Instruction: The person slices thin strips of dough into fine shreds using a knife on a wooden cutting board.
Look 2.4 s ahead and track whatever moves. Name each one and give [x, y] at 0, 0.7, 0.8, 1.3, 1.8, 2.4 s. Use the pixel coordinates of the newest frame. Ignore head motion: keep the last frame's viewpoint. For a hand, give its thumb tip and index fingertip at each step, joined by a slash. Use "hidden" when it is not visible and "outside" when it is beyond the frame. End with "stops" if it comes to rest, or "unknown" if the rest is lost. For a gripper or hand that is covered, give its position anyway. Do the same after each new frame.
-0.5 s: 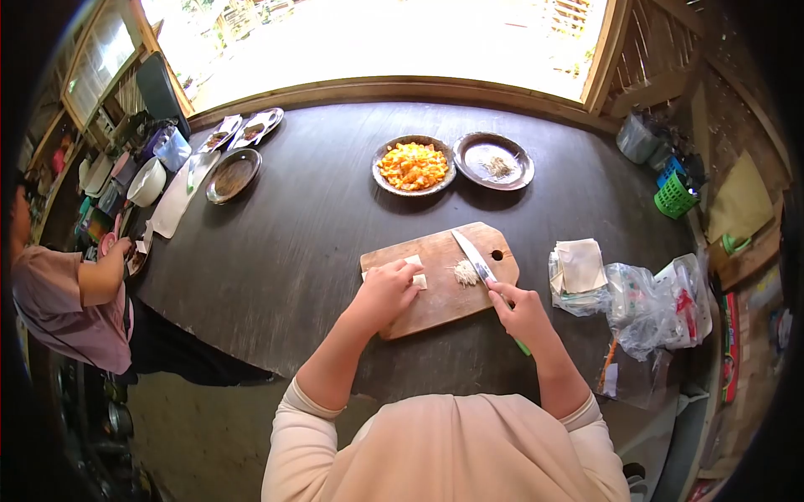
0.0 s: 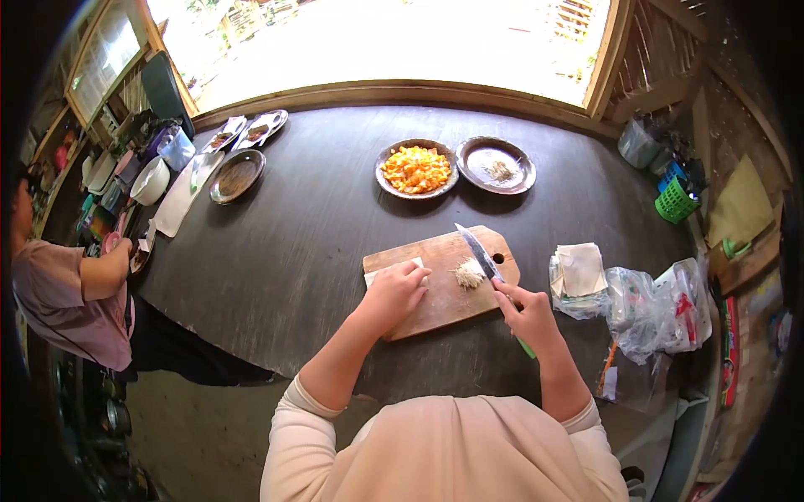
green-handled kitchen knife: [494, 276] [481, 294] [485, 294] [455, 308] [458, 302] [460, 300]
white dough strip: [407, 286] [424, 301] [426, 301] [430, 306] [432, 305] hidden
left hand: [423, 286]/[427, 271] [440, 289]/[440, 273] [437, 292]/[439, 279] [437, 308]/[441, 301] [441, 307]/[445, 298] [443, 312]/[449, 302]
right hand: [498, 294]/[496, 281] [481, 317]/[484, 289] [486, 316]/[487, 288] [474, 332]/[466, 303] stops

